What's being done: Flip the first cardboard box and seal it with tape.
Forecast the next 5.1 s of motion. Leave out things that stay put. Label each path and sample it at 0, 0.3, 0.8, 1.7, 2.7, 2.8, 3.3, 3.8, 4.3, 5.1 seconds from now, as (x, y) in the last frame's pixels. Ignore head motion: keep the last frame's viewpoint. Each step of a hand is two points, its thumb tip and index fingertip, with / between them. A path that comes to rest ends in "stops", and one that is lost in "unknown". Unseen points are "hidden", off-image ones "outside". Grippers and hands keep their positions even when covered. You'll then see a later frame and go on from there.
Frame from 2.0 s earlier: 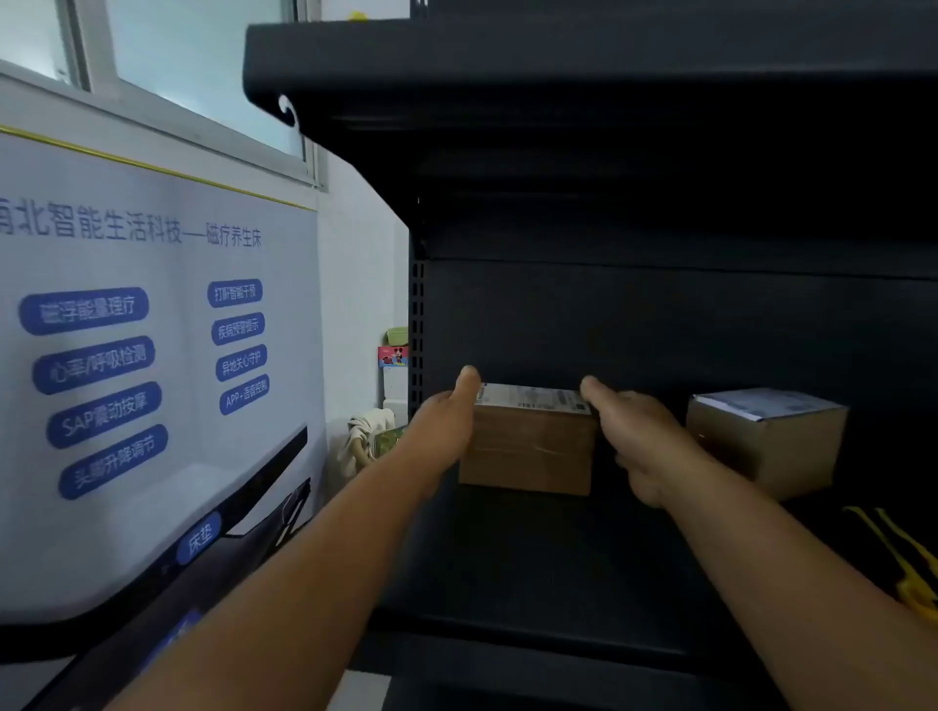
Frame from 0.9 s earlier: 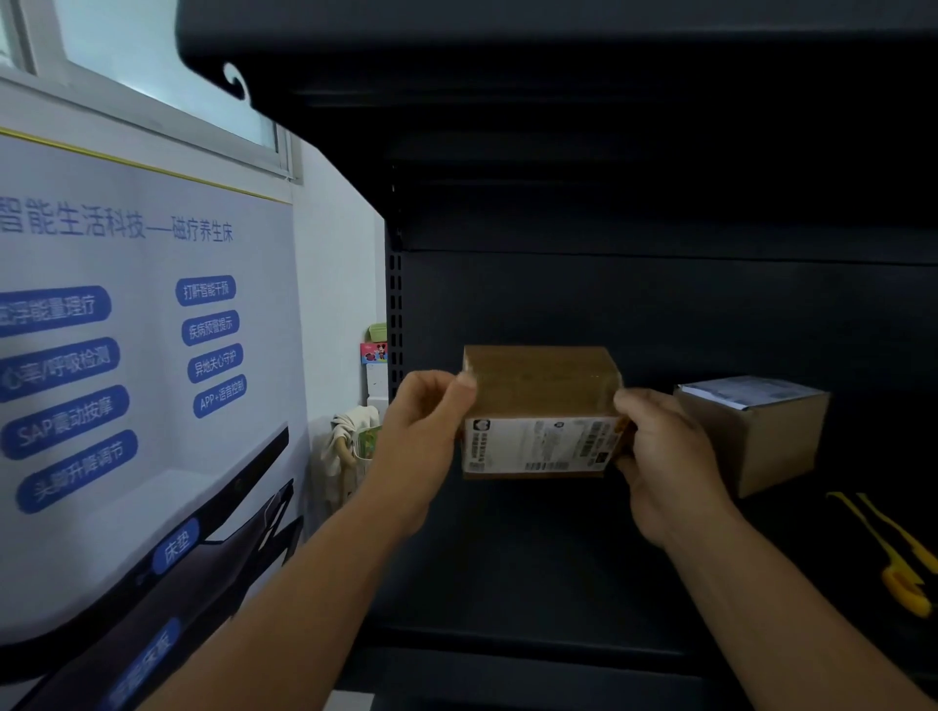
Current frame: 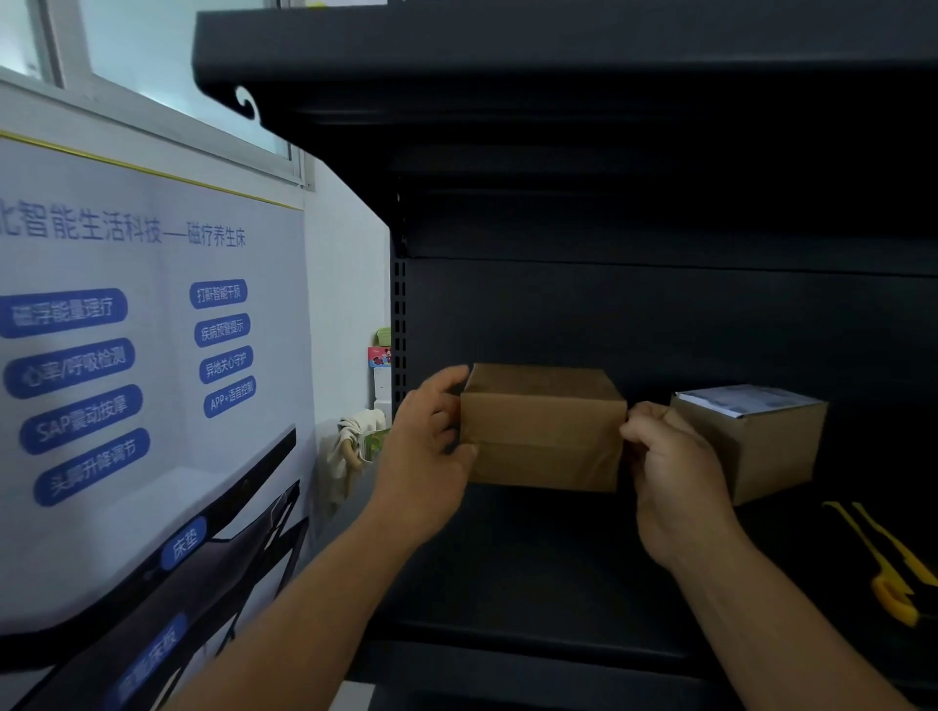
cardboard box with large white shipping label: (542, 427) (535, 417) (529, 403) (561, 445) stops
yellow packing tape roll: hidden hidden hidden outside outside outside outside outside (899, 431) (708, 374)
left hand: (471, 450)/(478, 376) (504, 463)/(480, 425) (536, 472)/(510, 411) (563, 445)/(496, 343) (680, 354)/(626, 286) (725, 360)/(671, 291) (917, 457)/(846, 393) (911, 466)/(877, 423) (926, 459)/(902, 377) (740, 342)/(744, 339)
right hand: (613, 432)/(622, 427) (591, 426)/(580, 366) (554, 428)/(595, 310) (552, 429)/(624, 357) (715, 353)/(739, 323) (758, 352)/(782, 326) outside outside outside (761, 327)/(746, 302)

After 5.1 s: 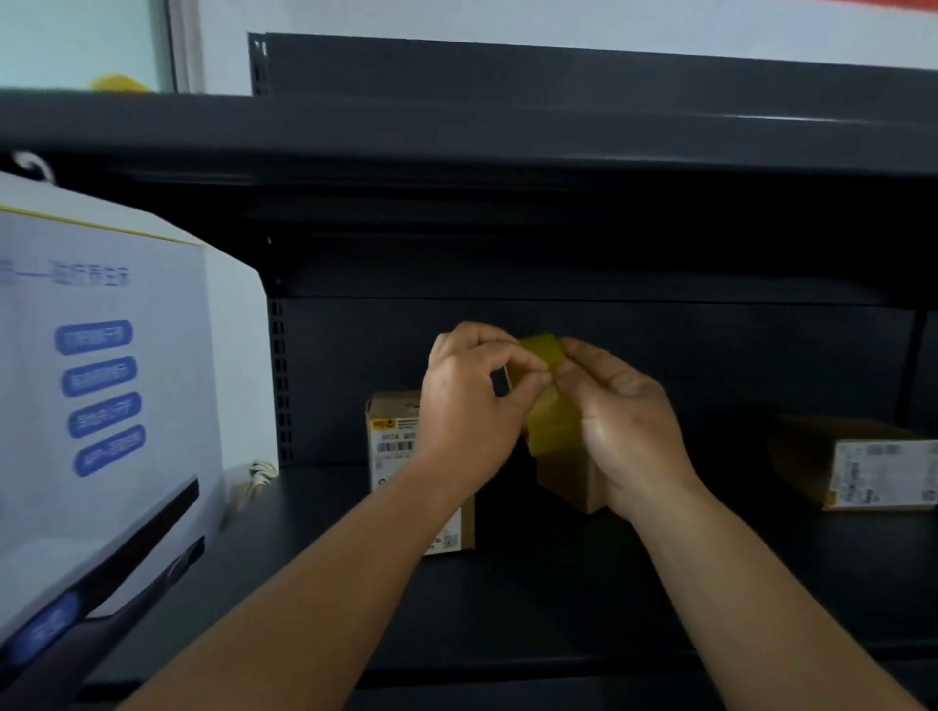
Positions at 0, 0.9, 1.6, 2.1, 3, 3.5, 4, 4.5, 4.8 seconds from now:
yellow packing tape roll: (550, 396) (481, 369) (486, 324) (518, 351) (547, 388) (547, 398) (543, 412) (542, 426) (535, 423)
left hand: (544, 369)/(546, 367) (432, 331)/(434, 330) (413, 312)/(411, 326) (363, 335)/(367, 353) (361, 384)/(337, 397) (364, 393)/(336, 406) (368, 396)/(358, 417) (369, 417)/(386, 450) (395, 362)/(401, 342)
right hand: (559, 356)/(553, 334) (445, 306)/(435, 292) (472, 315)/(485, 312) (507, 308)/(522, 295) (513, 349)/(515, 329) (514, 360)/(514, 340) (517, 378)/(512, 359) (516, 390)/(516, 373) (510, 383)/(510, 367)

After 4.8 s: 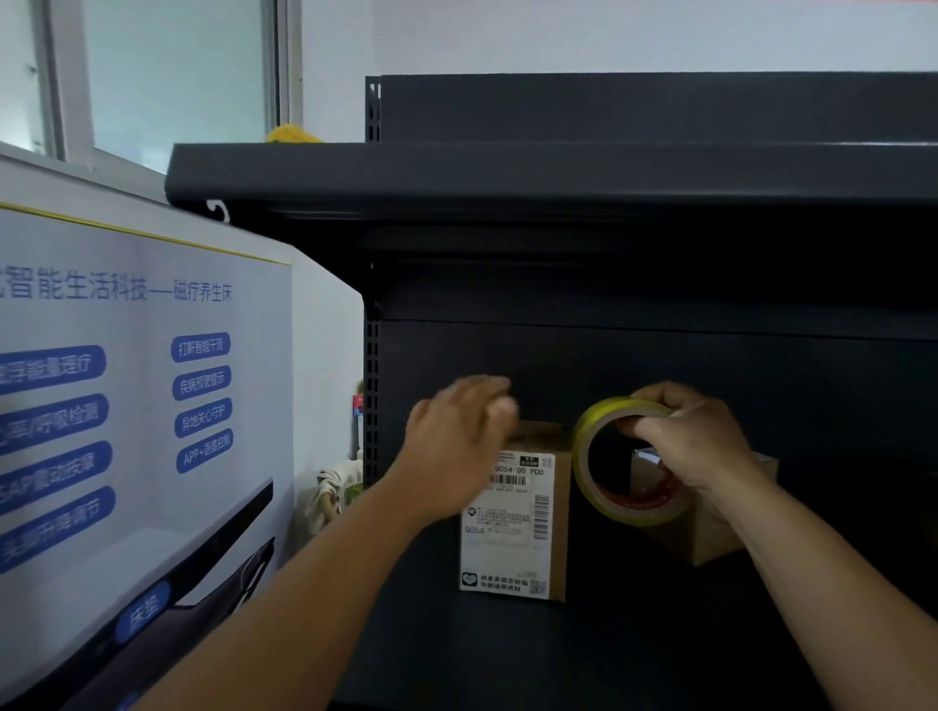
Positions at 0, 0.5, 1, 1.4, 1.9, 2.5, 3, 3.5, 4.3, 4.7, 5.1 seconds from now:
cardboard box with large white shipping label: (514, 510) (512, 510) (504, 506) (503, 500) (505, 510) (472, 524) (478, 527) (478, 531) (480, 529) (477, 522) (517, 507)
yellow packing tape roll: (635, 462) (631, 465) (625, 466) (616, 458) (520, 399) (568, 435) (597, 459) (604, 489) (603, 493) (603, 496) (566, 377)
left hand: (508, 393)/(508, 372) (511, 478)/(488, 427) (526, 502)/(491, 450) (561, 497)/(550, 391) (531, 497)/(489, 416) (449, 532)/(427, 457) (459, 538)/(436, 463) (455, 538)/(440, 469) (561, 553)/(535, 446) (569, 545)/(550, 474) (575, 452)/(555, 405)
right hand: (619, 420)/(620, 403) (620, 425)/(617, 411) (613, 430)/(612, 420) (604, 420)/(609, 394) (502, 410)/(508, 402) (574, 408)/(550, 372) (597, 426)/(570, 393) (604, 454)/(571, 431) (600, 457)/(568, 435) (587, 458)/(570, 427) (542, 402)/(556, 383)

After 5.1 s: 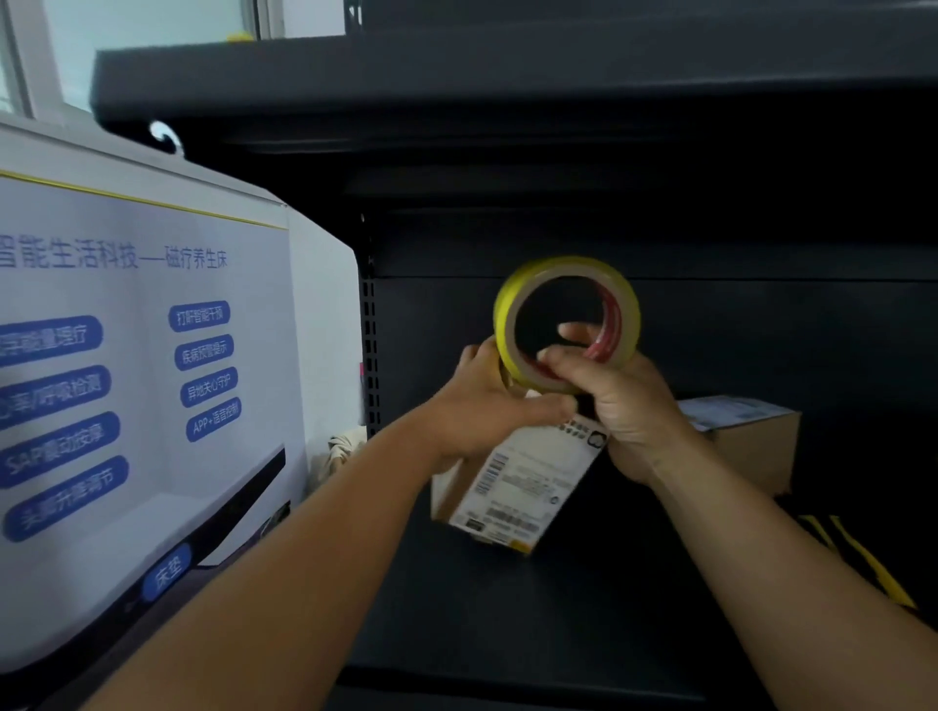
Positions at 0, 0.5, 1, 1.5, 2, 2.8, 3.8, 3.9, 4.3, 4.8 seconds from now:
cardboard box with large white shipping label: (517, 465) (473, 472) (459, 471) (448, 470) (445, 473) (444, 475) (459, 476) (468, 478) stops
small cardboard box with bluish label: (734, 452) (734, 452) (734, 452) (734, 452) (734, 452) (734, 452) (788, 457) (787, 459) (696, 459) (697, 450)
yellow packing tape roll: (567, 325) (545, 341) (570, 415) (561, 413) (579, 483) (574, 479) (585, 480) stops
yellow and black utility knife: (856, 559) (856, 559) (856, 559) (856, 559) (856, 559) (856, 559) (817, 569) (777, 572) (772, 596) (796, 539)
left hand: (577, 406)/(556, 358) (486, 424)/(448, 362) (480, 423)/(451, 396) (524, 469)/(520, 407) (548, 433)/(522, 409) (527, 409)/(550, 400) (542, 380)/(569, 389) (550, 379)/(577, 388) (553, 398)/(575, 393) (549, 390)/(573, 394)
right hand: (543, 354)/(557, 334) (562, 318)/(555, 304) (575, 377)/(563, 348) (571, 378)/(555, 349) (585, 453)/(562, 432) (561, 470)/(565, 426) (708, 506)/(749, 532) (690, 511)/(738, 550) (719, 553)/(748, 484) (744, 505)/(773, 430)

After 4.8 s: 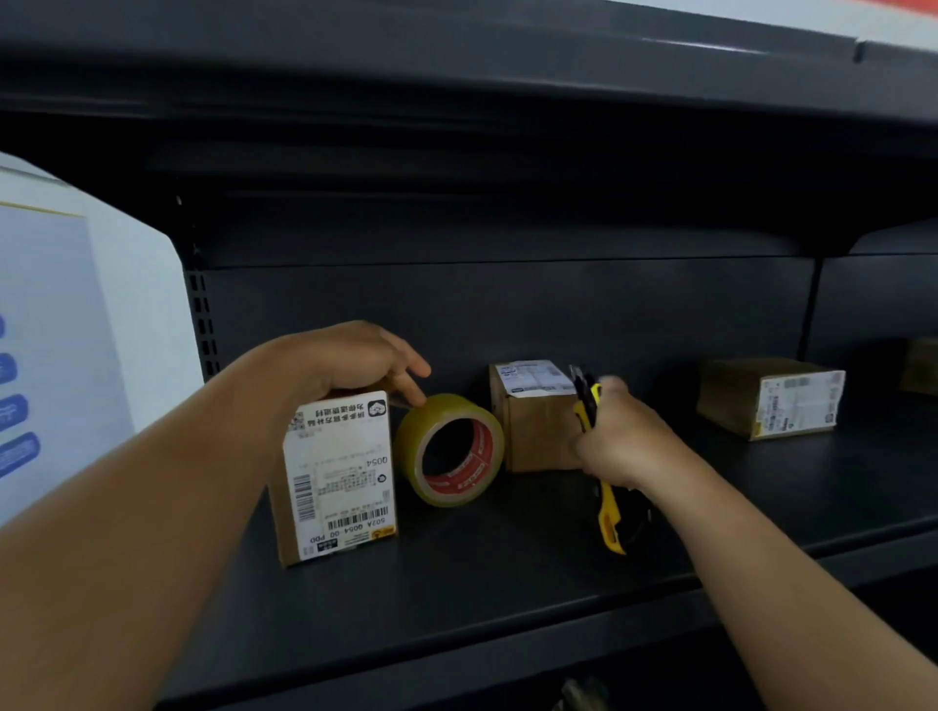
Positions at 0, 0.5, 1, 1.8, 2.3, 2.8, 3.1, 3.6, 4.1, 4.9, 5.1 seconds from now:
yellow packing tape roll: (448, 450) (448, 450) (448, 450) (448, 450) (449, 454) (458, 446) (459, 446) (460, 446) (456, 447) (470, 454) (477, 458)
yellow and black utility knife: (605, 463) (512, 476) (510, 469) (603, 502) (618, 503) stops
left hand: (408, 370)/(432, 372) (413, 320)/(428, 360) (410, 323)/(425, 359) (423, 332)/(437, 365) (417, 330)/(435, 365) (417, 340)/(427, 361) (399, 403)/(434, 350) (423, 346)/(421, 339) (413, 372)/(401, 410) (406, 371)/(394, 411) (406, 368)/(408, 395)
right hand: (576, 447)/(594, 382) (446, 425)/(411, 363) (449, 431)/(409, 374) (539, 489)/(501, 467) (403, 420)/(423, 381) (467, 374)/(475, 385) (465, 378)/(476, 387) (467, 381)/(473, 387) (459, 382)/(465, 387) (474, 485)/(459, 418) (495, 488)/(460, 430)

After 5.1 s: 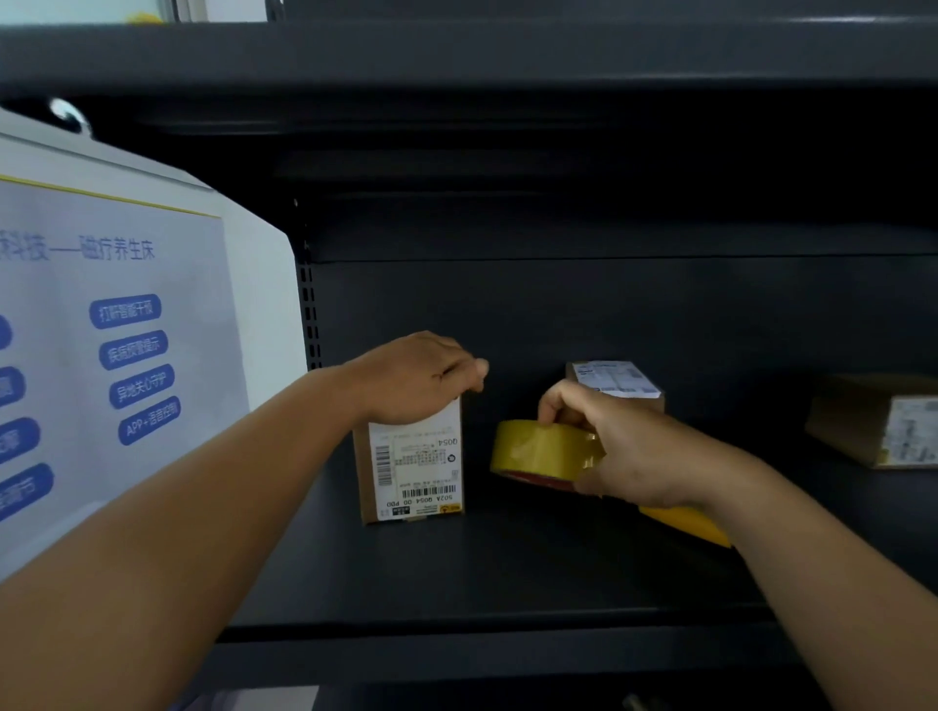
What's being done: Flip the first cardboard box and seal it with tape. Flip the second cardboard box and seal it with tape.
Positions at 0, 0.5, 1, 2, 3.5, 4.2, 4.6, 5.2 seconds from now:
cardboard box with large white shipping label: (410, 443) (410, 442) (415, 437) (419, 439) (394, 430) stops
small cardboard box with bluish label: (616, 402) (616, 402) (616, 402) (616, 402) (616, 402) (682, 421) (656, 411) (593, 424)
yellow packing tape roll: (548, 454) (551, 494) (546, 498) (546, 498) (541, 496) (726, 517) (772, 510) (789, 488)
left hand: (484, 361)/(485, 388) (445, 287)/(458, 271) (375, 354)/(390, 343) (435, 464)/(429, 435) (452, 363)/(440, 334) (648, 397)/(662, 360) (754, 404)/(723, 395) (597, 405)/(615, 382)
right hand: (566, 486)/(533, 425) (531, 494)/(517, 417) (445, 315)/(435, 348) (452, 362)/(422, 401) (478, 485)/(519, 466) (671, 503)/(708, 498) (725, 510)/(748, 478) (728, 483)/(755, 476)

